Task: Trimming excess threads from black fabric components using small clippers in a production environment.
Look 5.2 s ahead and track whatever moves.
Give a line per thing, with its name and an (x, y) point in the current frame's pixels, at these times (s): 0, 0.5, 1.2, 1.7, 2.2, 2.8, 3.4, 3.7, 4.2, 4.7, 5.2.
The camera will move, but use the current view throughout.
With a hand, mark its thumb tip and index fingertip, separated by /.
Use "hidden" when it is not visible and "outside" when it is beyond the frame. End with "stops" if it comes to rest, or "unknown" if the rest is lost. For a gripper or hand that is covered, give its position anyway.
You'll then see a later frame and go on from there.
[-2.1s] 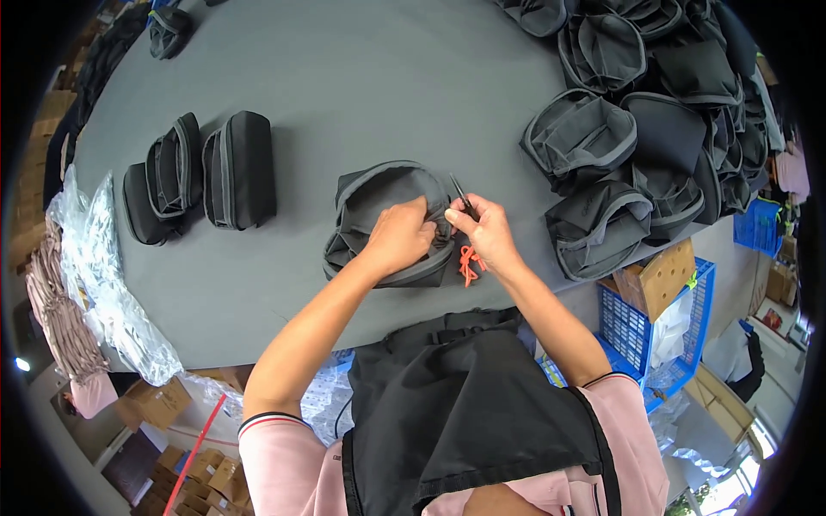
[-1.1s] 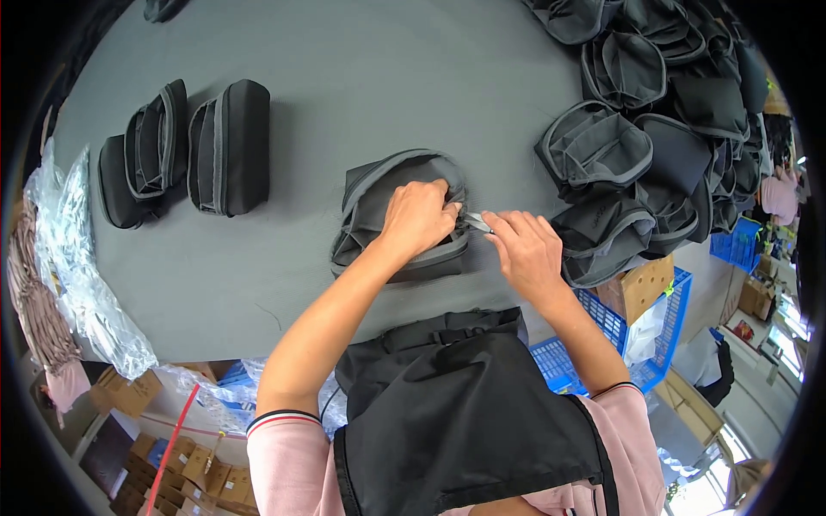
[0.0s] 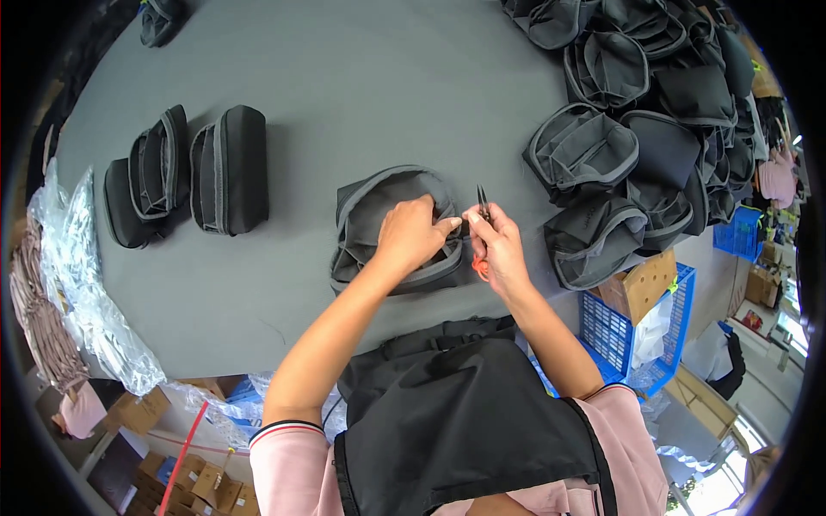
small thread clippers with orange cord: (485, 210) (442, 195) (496, 241) (485, 246) (481, 247) (489, 277) (491, 278) (502, 269) (560, 299) (544, 260) (628, 165)
black pouch with gray zipper: (396, 230) (388, 242) (393, 239) (415, 265) (417, 268) (417, 270) (422, 272) (419, 271) (457, 270) (327, 179) (203, 81)
left hand: (452, 222)/(426, 222) (446, 236)/(417, 234) (439, 219)/(431, 217) (456, 248)/(447, 237) (453, 252)/(430, 252) (443, 246)/(443, 228) (434, 230)/(437, 239) (435, 227)/(431, 245) (416, 257)/(437, 239) (243, 212)/(254, 212) (168, 115)/(152, 96)
right hand: (468, 216)/(468, 218) (427, 200)/(437, 190) (481, 241)/(489, 227) (484, 255)/(490, 237) (489, 253)/(494, 239) (486, 284)/(491, 267) (488, 283)/(493, 268) (487, 278)/(494, 257) (539, 327)/(535, 323) (532, 249)/(519, 248) (615, 158)/(625, 161)

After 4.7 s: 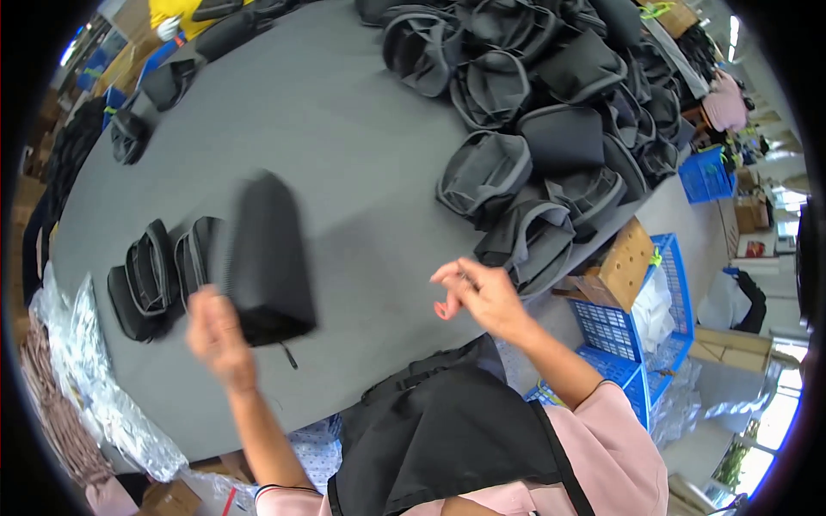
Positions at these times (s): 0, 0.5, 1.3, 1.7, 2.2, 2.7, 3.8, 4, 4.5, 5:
small thread clippers with orange cord: (465, 280) (528, 166) (420, 262) (377, 275) (387, 308) (379, 300) (376, 300) (377, 302) (390, 290) (386, 290)
black pouch with gray zipper: (268, 262) (173, 197) (171, 204) stops
black pouch with gray zipper: (484, 177) (483, 175) (340, 287) (308, 306) (309, 309) (312, 309) (320, 309) stops
left hand: (212, 293)/(222, 293) (151, 228)/(135, 213) (397, 306)/(372, 283) (372, 310)/(346, 317) (347, 314)/(335, 325) (355, 313)/(343, 319) (366, 310)/(353, 312) (364, 311)/(354, 309) (368, 311)/(355, 312) (344, 299)/(356, 320)
right hand: (448, 274)/(440, 277) (512, 166)/(525, 164) (397, 270)/(403, 268) (354, 292)/(361, 287) (375, 318)/(376, 297) (375, 309)/(373, 288) (384, 307)/(377, 291) (385, 308)/(379, 293) (377, 297)/(372, 283) (377, 301)/(372, 286)

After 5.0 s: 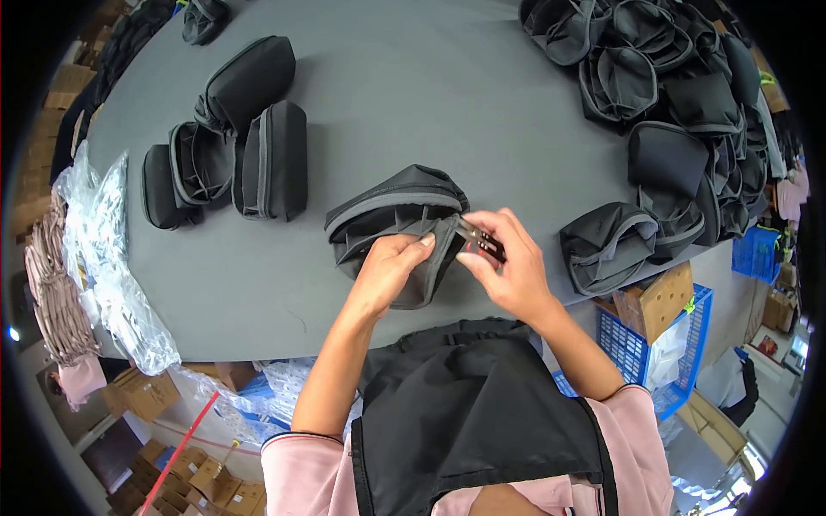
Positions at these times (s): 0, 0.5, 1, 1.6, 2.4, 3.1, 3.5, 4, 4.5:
small thread clippers with orange cord: (481, 240) (469, 272) (478, 232) (485, 253) (500, 272) (499, 298) (490, 267) (481, 223) (471, 183)
black pouch with gray zipper: (396, 235) (403, 234) (401, 226) (429, 268) (431, 296) (428, 291) (422, 282) (425, 243) (417, 245)
left hand: (428, 235)/(430, 261) (449, 234)/(446, 255) (440, 250)/(428, 244) (436, 303)/(438, 297) (465, 346)/(463, 305) (450, 323)/(452, 297) (439, 283)/(451, 265) (445, 239)/(451, 230) (474, 229)/(455, 225)
right hand: (468, 248)/(468, 231) (474, 282)/(474, 262) (464, 238)/(457, 219) (464, 271)/(468, 266) (479, 267)/(469, 267) (492, 306)/(492, 288) (486, 279)/(491, 262) (464, 229)/(474, 206) (449, 191)/(447, 189)

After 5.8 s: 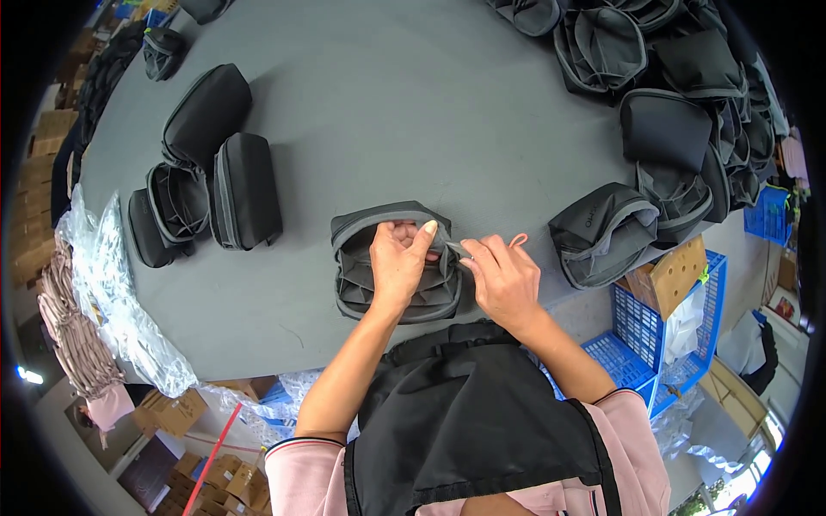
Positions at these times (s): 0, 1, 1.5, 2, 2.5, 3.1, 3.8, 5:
small thread clippers with orange cord: (465, 253) (456, 225) (471, 235) (458, 248) (474, 240) (447, 232) (441, 218) (473, 275)
black pouch with gray zipper: (395, 261) (380, 258) (387, 261) (388, 261) (390, 263) (391, 274) (395, 266) (428, 300)
left hand: (432, 224)/(419, 217) (415, 248)/(406, 245) (425, 239)/(410, 248) (430, 236)/(414, 246) (430, 238)/(415, 244) (447, 268)/(424, 262) (454, 257)/(444, 255) (452, 284)/(442, 289)
right hand: (468, 264)/(469, 246) (435, 237)/(438, 234) (447, 241)/(448, 231) (467, 256)/(460, 239) (469, 251)/(471, 238) (429, 243)/(441, 227) (444, 226)/(446, 211) (476, 278)/(478, 264)

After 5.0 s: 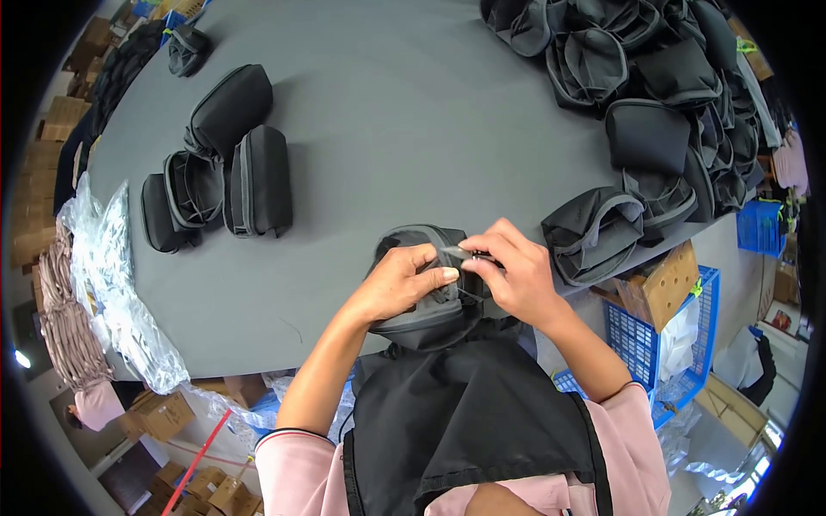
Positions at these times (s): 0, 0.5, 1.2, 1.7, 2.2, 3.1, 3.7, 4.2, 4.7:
small thread clippers with orange cord: (471, 255) (471, 260) (467, 254) (471, 272) (465, 274) (525, 271) (615, 285) (637, 290) (561, 256)
black pouch with gray zipper: (429, 285) (428, 289) (426, 286) (429, 264) (432, 267) (374, 216) (193, 212) (194, 203) (211, 205)
left hand: (452, 269)/(441, 276) (457, 274)/(424, 284) (447, 265)/(435, 275) (405, 233)/(416, 235) (413, 238)/(418, 254) (262, 207)/(302, 217) (199, 235)/(175, 222) (260, 200)/(234, 189) (182, 247)/(182, 253)
right hand: (474, 260)/(476, 245) (476, 266)/(476, 249) (469, 259)/(469, 245) (477, 275)/(477, 256) (476, 279)/(469, 262) (493, 263)/(489, 262) (614, 272)/(615, 256) (630, 270)/(628, 267) (543, 246)/(541, 243)

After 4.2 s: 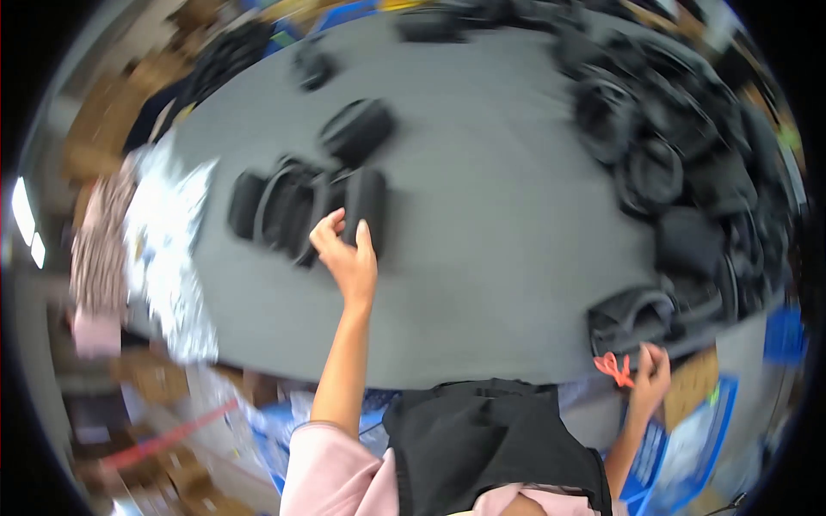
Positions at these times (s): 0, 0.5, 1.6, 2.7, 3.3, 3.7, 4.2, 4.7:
small thread clippers with orange cord: (649, 366) (589, 329) (633, 336) (543, 298) (556, 325) (546, 319) (555, 323) (535, 330)
black pouch with gray zipper: (299, 214) (298, 221) (317, 208) stops
black pouch with gray zipper: (630, 322) (630, 322) (606, 310) (481, 277) (490, 279) (486, 288) (490, 288) (495, 287)
left hand: (357, 231)/(337, 215) (261, 248)/(256, 253) (491, 282)/(515, 259) (510, 305)/(486, 314) (522, 296)/(499, 312) (522, 311)/(508, 316) (524, 308)/(509, 313) (534, 300)/(518, 311)
right hand: (645, 348)/(644, 346) (577, 319)/(575, 317) (618, 328)/(635, 330) (521, 295)/(524, 299) (544, 327)/(555, 308) (548, 329)/(552, 311) (550, 329)/(556, 315) (538, 338)/(542, 322)

